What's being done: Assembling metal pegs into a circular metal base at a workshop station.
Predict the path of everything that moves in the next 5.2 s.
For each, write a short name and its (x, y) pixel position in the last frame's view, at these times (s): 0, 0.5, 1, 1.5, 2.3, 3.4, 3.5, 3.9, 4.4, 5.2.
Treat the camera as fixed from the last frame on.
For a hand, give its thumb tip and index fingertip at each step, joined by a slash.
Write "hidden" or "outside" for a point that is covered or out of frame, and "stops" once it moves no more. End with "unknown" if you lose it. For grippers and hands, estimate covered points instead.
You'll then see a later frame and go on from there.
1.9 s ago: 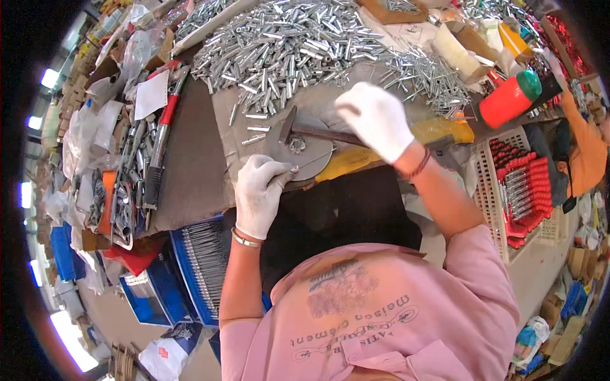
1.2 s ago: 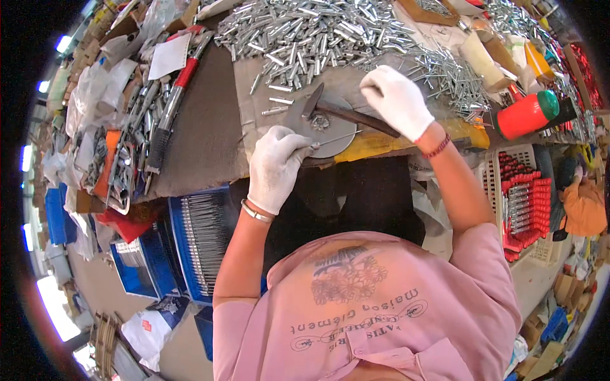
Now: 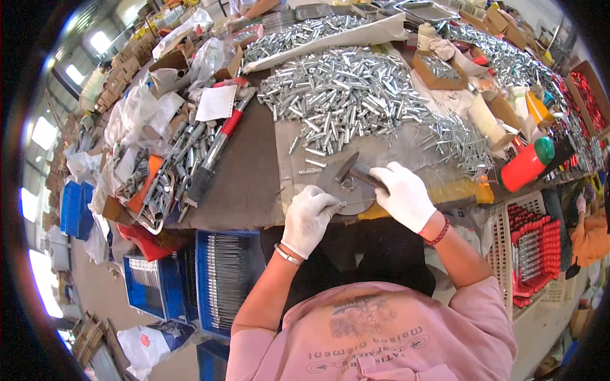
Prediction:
hammer with dark handle: (362, 175) (366, 193) (366, 197) (366, 179) stops
thin steel rod with socket head: (346, 203) (345, 200) (346, 199) (346, 204) (320, 224) (232, 318) (231, 318) hidden hidden hidden
short chrome socket: (310, 171) (310, 171) (310, 171) (310, 171) hidden hidden hidden hidden (312, 164) (335, 195)
left hand: (337, 207)/(334, 205) (335, 207)/(333, 202) (336, 207)/(334, 202) (334, 210)/(334, 202) (319, 231)/(301, 211) (213, 315)/(212, 315) (211, 315)/(210, 316) (171, 263)/(171, 263) (308, 168)/(310, 160) (329, 198)/(331, 192)
right hand: (380, 188)/(375, 173) (390, 210)/(374, 193) (392, 214)/(376, 196) (371, 211)/(375, 206) (340, 255)/(333, 241) (338, 252)/(328, 239) (338, 252)/(328, 239) (340, 255)/(330, 245) (364, 248)/(358, 245) (440, 153)/(442, 153)

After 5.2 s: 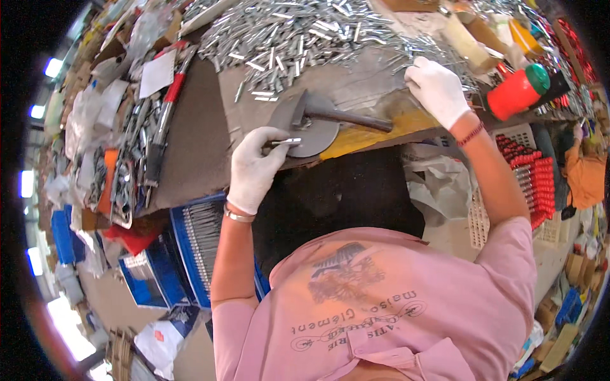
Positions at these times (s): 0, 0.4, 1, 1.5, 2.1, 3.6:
short chrome socket: (287, 142) (299, 133) (286, 143) (296, 144) (294, 149) hidden
thin steel rod: hidden (334, 118) (309, 137) (315, 138) (318, 139) (310, 130)
left hand: (285, 146)/(285, 138) (306, 137)/(304, 133) (297, 144)/(296, 138) (292, 148)/(291, 140) (290, 153)/(290, 147) unknown
right hand: (411, 79)/(413, 79) (352, 112)/(348, 109) (336, 133)/(333, 132) (332, 134)/(331, 135) (331, 116)/(328, 112) (315, 129)/(314, 127)

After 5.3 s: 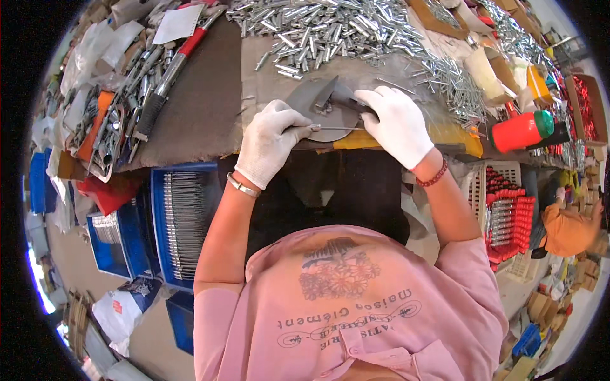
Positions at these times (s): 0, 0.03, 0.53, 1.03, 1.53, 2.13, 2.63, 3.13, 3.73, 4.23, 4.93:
hammer with dark handle: (351, 103) (352, 104) (346, 122) (347, 100) stops
short chrome socket: (313, 128) (313, 128) (312, 128) (310, 121) (310, 132) (315, 127) (282, 144) (202, 196) (200, 250) (181, 260) hidden
thin steel rod: (341, 129) (342, 130) (334, 131) (336, 122) (329, 140) (326, 159) (298, 172) (226, 219) (207, 251) (200, 264) hidden
left hand: (309, 131)/(305, 125) (309, 131)/(305, 125) (305, 132)/(304, 125) (303, 129)/(300, 123) (306, 135)/(305, 127) (300, 146)/(292, 117) (288, 156)/(271, 129) (206, 205)/(197, 189) (205, 252)/(197, 249) (181, 260)/(174, 262) (176, 173)/(176, 167)
right hand: (369, 114)/(362, 94) (371, 115)/(363, 95) (369, 140)/(355, 120) (367, 124)/(355, 101) (345, 148)/(351, 145) (330, 176)/(321, 173) (314, 185)/(308, 167) (332, 124)/(327, 112) (363, 100)/(355, 84) (364, 101)/(357, 84) (347, 125)/(338, 118)

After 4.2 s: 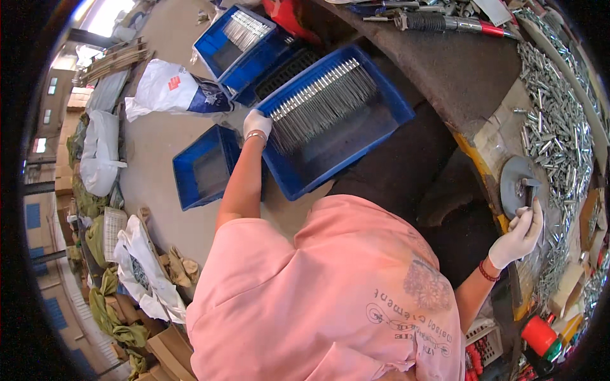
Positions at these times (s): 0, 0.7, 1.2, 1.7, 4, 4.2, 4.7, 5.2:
short chrome socket: (530, 146) (530, 146) (526, 143) (519, 165) (500, 188) stops
thin steel rod: (541, 224) (541, 224) (544, 224) (517, 203) (502, 206) (505, 199) (502, 198) (504, 209)
left hand: (269, 119)/(261, 114) (399, 80)/(402, 77) (517, 143)/(523, 143) (512, 167)/(513, 161) (488, 184)/(494, 183) stops
right hand: (529, 212)/(536, 198) (512, 212)/(514, 202) (542, 232)/(541, 233) (519, 217)/(520, 215) (536, 210)/(540, 211) (508, 201)/(513, 203) (503, 200)/(508, 201) (518, 222)/(529, 207)

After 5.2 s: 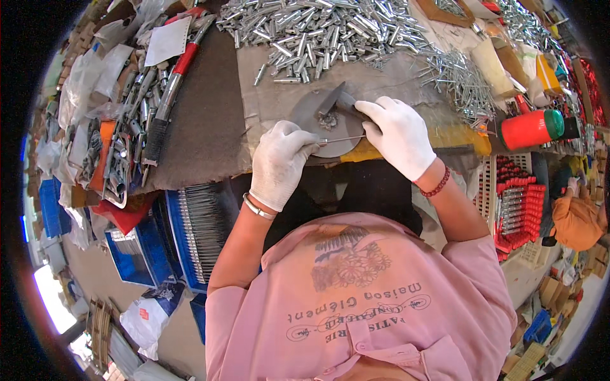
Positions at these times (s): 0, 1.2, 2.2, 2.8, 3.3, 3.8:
short chrome socket: (319, 143) (314, 144) (189, 187) hidden hidden hidden
thin steel rod: (346, 139) (331, 169) (204, 187) hidden hidden hidden
short chrome socket: (259, 74) (259, 74) (259, 74) (259, 74) (259, 74) (275, 101)
left hand: (315, 151)/(313, 144) (306, 165)/(299, 140) (196, 189)/(188, 189) (174, 192)/(170, 194) (253, 81)/(246, 74) (270, 105)/(268, 98)
right hand: (371, 125)/(362, 106) (341, 185)/(336, 179) (361, 142)/(346, 121) (361, 148)/(344, 130) (342, 158)/(330, 144) (424, 105)/(424, 99)

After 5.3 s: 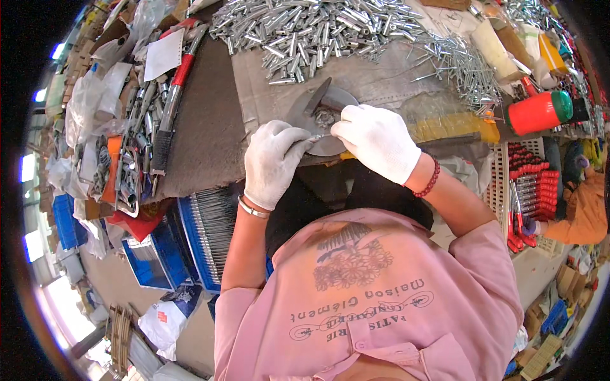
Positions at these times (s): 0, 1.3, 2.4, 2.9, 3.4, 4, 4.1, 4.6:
hammer with dark handle: (337, 104) (337, 104) (321, 100) (342, 129) (339, 143) (351, 106) stops
short chrome socket: (313, 138) (311, 145) (313, 142) (312, 141) (310, 144) (315, 142) (319, 140) (288, 150)
thin steel rod: (328, 134) (336, 141) (326, 140) (332, 136) (349, 131) (335, 159) (335, 166) (314, 184)
left hand: (306, 145)/(305, 140) (307, 149)/(305, 145) (309, 147)/(306, 143) (308, 147)/(307, 141) (308, 146)/(308, 140) (303, 148)/(301, 135) (306, 160)/(300, 137) (296, 167)/(273, 144)
right hand: (346, 137)/(343, 136) (376, 76)/(381, 71) (335, 130)/(332, 124) (371, 149)/(349, 127) (369, 160)/(349, 142) (350, 172)/(349, 162) (346, 181)/(342, 173) (335, 188)/(324, 168)

